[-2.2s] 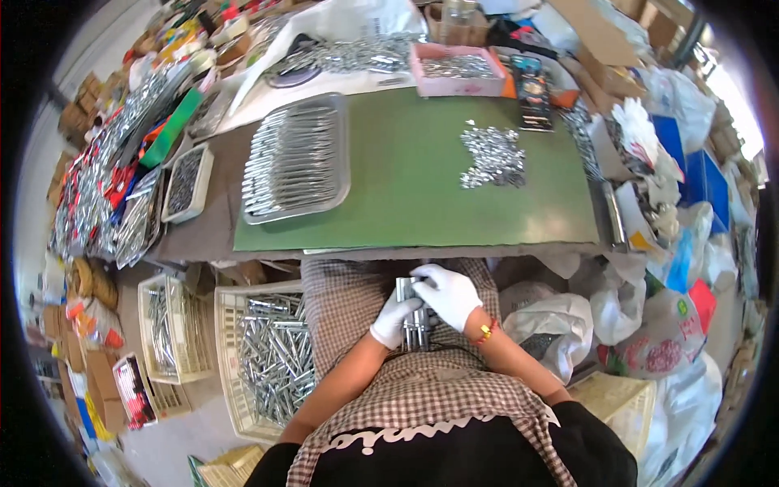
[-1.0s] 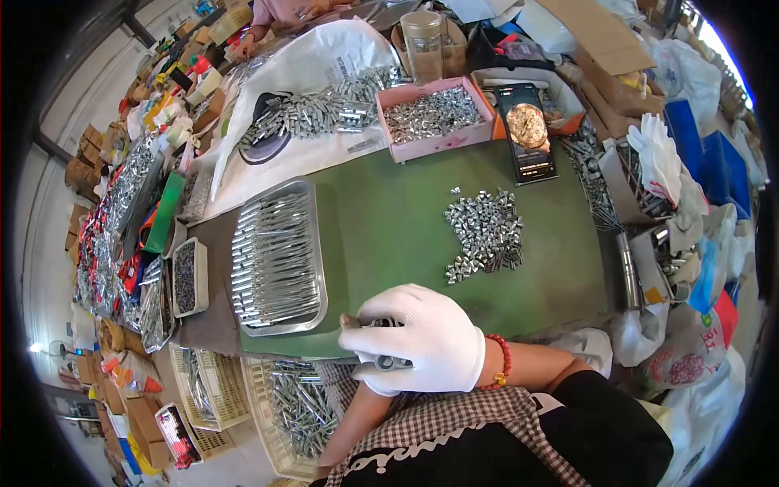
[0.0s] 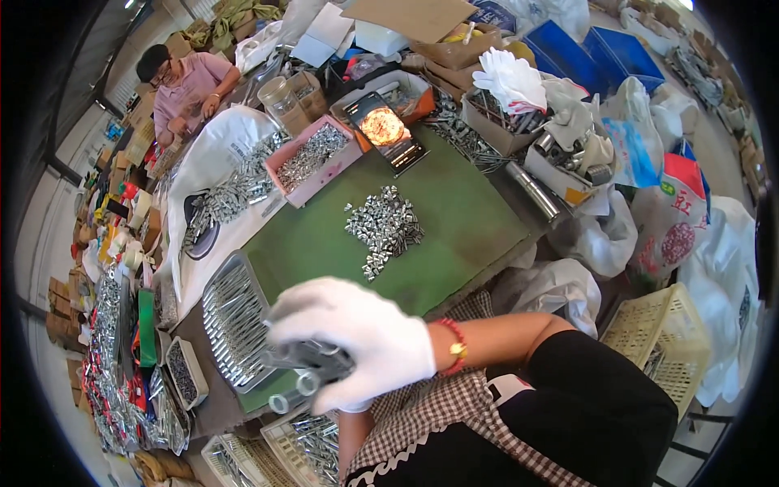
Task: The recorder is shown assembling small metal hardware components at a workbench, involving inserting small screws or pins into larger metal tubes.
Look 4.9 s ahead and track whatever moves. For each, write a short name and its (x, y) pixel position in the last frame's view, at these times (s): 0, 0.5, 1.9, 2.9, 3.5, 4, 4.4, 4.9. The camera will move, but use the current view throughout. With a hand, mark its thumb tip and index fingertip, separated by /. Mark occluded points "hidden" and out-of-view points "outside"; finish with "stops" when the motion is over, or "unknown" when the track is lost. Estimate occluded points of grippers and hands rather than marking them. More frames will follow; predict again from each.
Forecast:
bunch of metal tubes: (310, 369) (232, 441) (290, 401) (283, 419) (333, 397) (336, 413) (345, 416) (352, 409)
pointed metal rod insert: hidden hidden hidden (259, 359) (234, 324) (266, 376) (274, 394) hidden
left hand: (326, 339)/(306, 328) (254, 420)/(244, 416) (310, 391)/(304, 395) (280, 395)/(271, 402) (309, 406)/(307, 403) (312, 406)/(331, 396) (338, 426)/(356, 422) (336, 418)/(347, 417)
right hand: (319, 376)/(291, 330) (574, 114)/(585, 103) (395, 310)/(370, 271) (250, 367)/(244, 360) (227, 324)/(208, 292) (274, 383)/(258, 368) (287, 410)/(265, 397) (241, 346)/(239, 338)

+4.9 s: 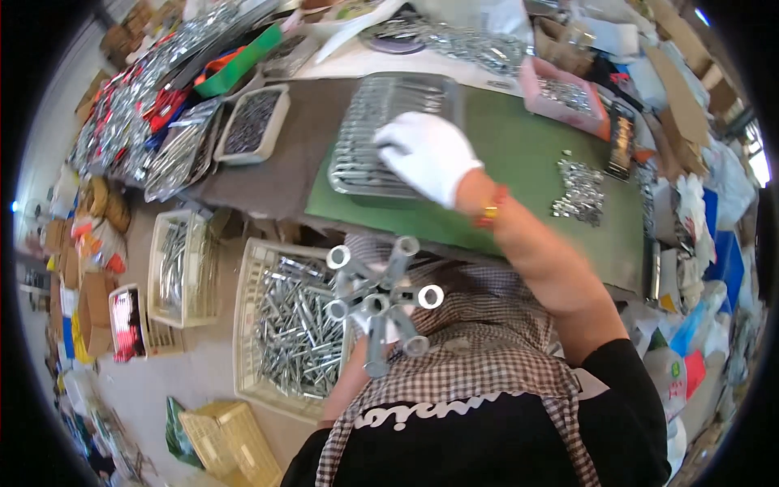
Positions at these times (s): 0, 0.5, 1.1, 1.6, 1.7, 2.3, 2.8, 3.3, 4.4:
bunch of metal tubes: (381, 297) (351, 298) (404, 289) (447, 292) (444, 292) (434, 309) (428, 308) (434, 312) (423, 284)
pointed metal rod insert: hidden hidden (507, 153) (541, 183) (514, 197) (452, 223) (442, 229) (423, 248) hidden
left hand: (354, 293)/(371, 301) (372, 286)/(392, 295) (408, 280)/(419, 282) (420, 261)/(429, 262) (407, 262)/(419, 263) (425, 279)/(426, 258) (411, 271)/(424, 252) (411, 273)/(422, 261) (381, 261)/(395, 251)
right hand: (390, 150)/(387, 142) (365, 161)/(361, 153) (523, 143)/(513, 109) (552, 179)/(550, 138) (524, 198)/(523, 157) (465, 241)/(455, 213) (455, 247)/(442, 221) (430, 253)/(409, 231) (477, 217)/(472, 154)

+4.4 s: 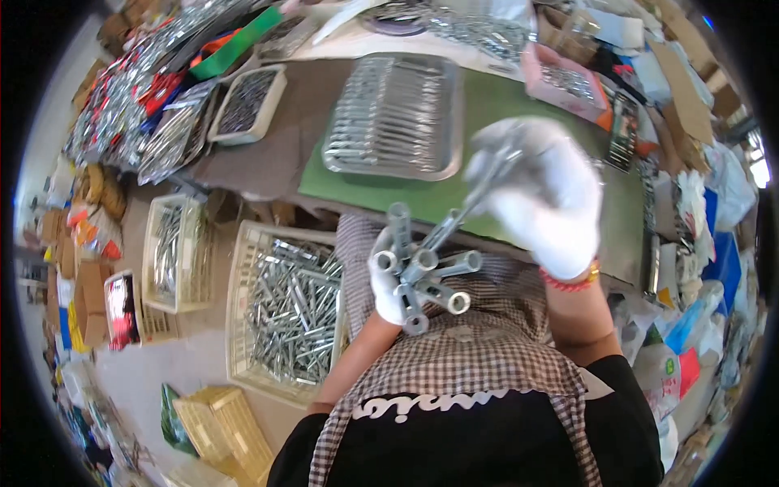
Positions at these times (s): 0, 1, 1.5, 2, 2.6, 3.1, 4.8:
bunch of metal tubes: (420, 268) (377, 280) (405, 271) (391, 271) (402, 253) (381, 260) (429, 255)
pointed metal rod insert: (487, 180) (412, 259) hidden hidden hidden hidden hidden
pointed metal rod insert: hidden hidden hidden hidden (540, 190) (453, 233) hidden
left hand: (377, 243)/(392, 234) (358, 259)/(374, 233) (364, 253)/(382, 251) (355, 255)/(369, 239) (412, 252)/(372, 227) (418, 250)/(360, 220) (421, 251)/(404, 219)
right hand: (481, 196)/(477, 131) (418, 268)/(410, 248) (398, 129)/(393, 122) (368, 120)/(365, 108) (548, 190)/(545, 142) (459, 249)/(449, 221) (454, 123)/(442, 68)

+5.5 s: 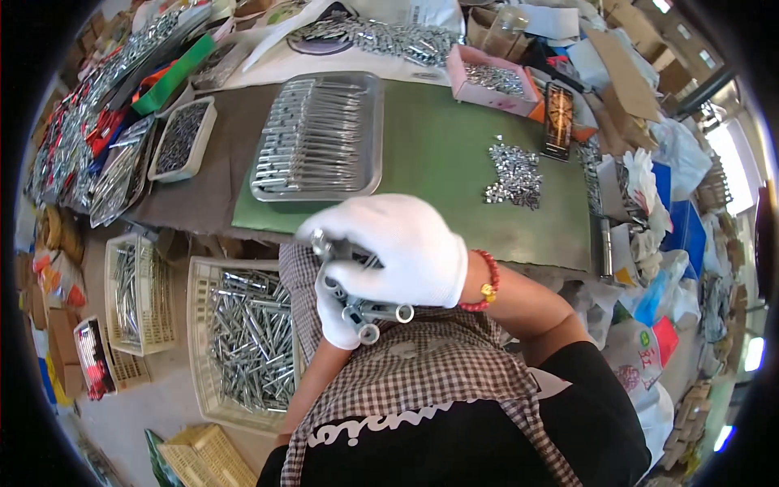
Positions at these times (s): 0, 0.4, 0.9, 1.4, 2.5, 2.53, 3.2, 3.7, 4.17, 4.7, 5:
bunch of metal tubes: (359, 304) (356, 308) (353, 312) (372, 295) (338, 263) (340, 263) (332, 260) (329, 259) (336, 263) (318, 268) (318, 268)
pointed metal rod insert: (324, 245) (324, 261) (318, 268) (346, 281) hidden hidden hidden hidden hidden hidden hidden
pointed metal rod insert: hidden hidden hidden hidden (369, 215) (366, 220) (314, 294) (312, 287) (344, 284) hidden hidden
left hand: (319, 270)/(341, 251) (320, 263)/(339, 240) (323, 270)/(334, 244) (341, 275)/(347, 251) (347, 277)/(329, 240) (358, 272)/(328, 243) (315, 259)/(333, 242) (366, 268)/(323, 245) (361, 273)/(311, 252) (346, 280)/(299, 254) (346, 279)/(296, 254)
right hand: (337, 267)/(310, 236) (339, 279)/(316, 257) (330, 279)/(311, 259) (339, 268)/(309, 248) (371, 223)/(337, 169) (367, 237)/(333, 190) (321, 299)/(290, 287) (315, 295)/(295, 283) (303, 248)/(279, 238) (302, 122)/(305, 115) (299, 125)/(303, 107)

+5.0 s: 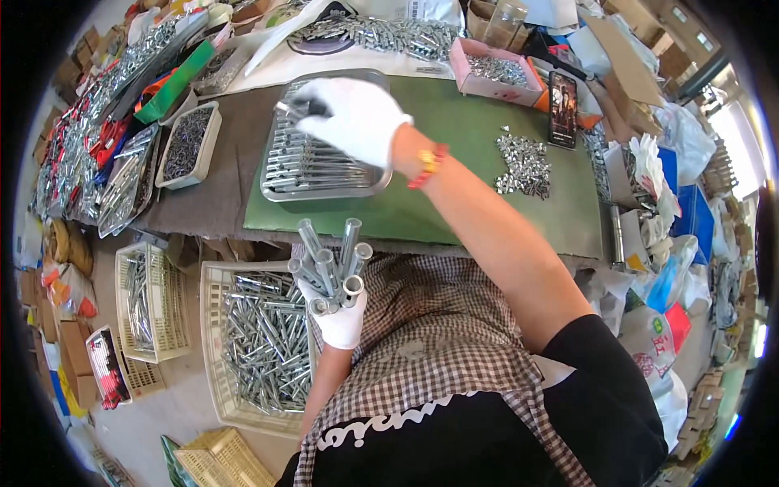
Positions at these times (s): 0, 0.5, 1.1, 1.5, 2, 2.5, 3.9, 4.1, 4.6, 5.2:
bunch of metal tubes: (330, 267) (359, 251) (331, 262) (351, 240) (447, 164) (465, 159) (421, 166) (425, 165) (424, 165) (445, 110)
pointed metal rod insert: (299, 116) (432, 205) (388, 252) (425, 260) hidden hidden hidden hidden hidden hidden
single metal tube with rod: hidden hidden hidden hidden hidden hidden (498, 144) (515, 135) (546, 143) (567, 213)
left hand: (359, 276)/(307, 253) (376, 269)/(335, 245) (372, 269)/(330, 248) (393, 256)/(343, 221) (447, 196)/(417, 155) (467, 203)/(452, 148) (452, 180)/(436, 147) (453, 175)/(442, 147) (451, 180)/(438, 145) (448, 120)/(453, 94)
right hand: (304, 124)/(307, 106) (437, 202)/(428, 153) (389, 278)/(385, 247) (422, 279)/(421, 249) (450, 214)/(502, 114) (449, 180)/(498, 108) (490, 164)/(491, 137) (514, 152)/(518, 121) (540, 151)/(538, 129) (585, 187)/(567, 180)

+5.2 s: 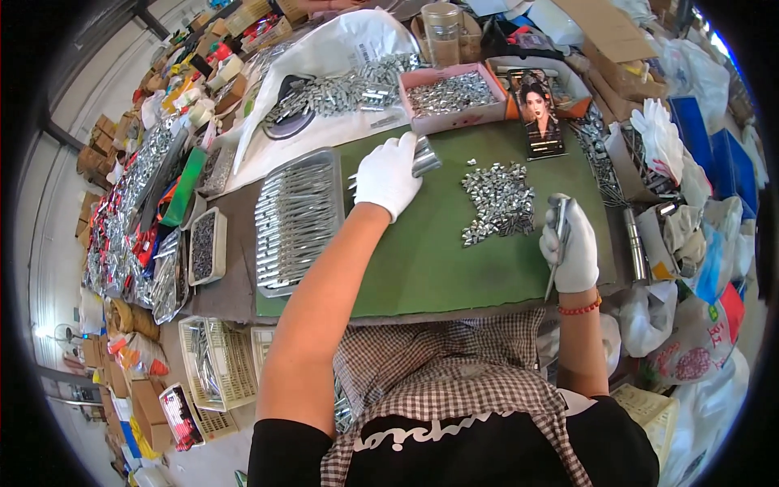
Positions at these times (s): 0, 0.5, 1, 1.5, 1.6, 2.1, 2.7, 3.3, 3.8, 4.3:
bunch of metal tubes: (407, 163) (381, 162) (385, 150) (393, 158) (394, 160) (393, 167) (389, 167) (382, 170) (379, 173) (373, 173)
single metal tube with rod: (559, 237) (554, 239) (555, 242) (557, 242) (556, 241) (551, 241) (548, 238) stops
left hand: (413, 172)/(409, 143) (387, 173)/(382, 145) (395, 159)/(395, 136) (417, 180)/(406, 132) (417, 187)/(405, 131) (430, 186)/(406, 134) (425, 184)/(403, 137) (420, 141)/(394, 134) (425, 149)/(396, 130) (426, 159)/(401, 132)
right hand: (575, 201)/(553, 198) (568, 200)/(547, 200) (566, 203)/(546, 202) (567, 202)/(546, 202) (566, 202)/(545, 202) (557, 202)/(538, 202) (552, 199)/(535, 197) (545, 204)/(530, 204) stops

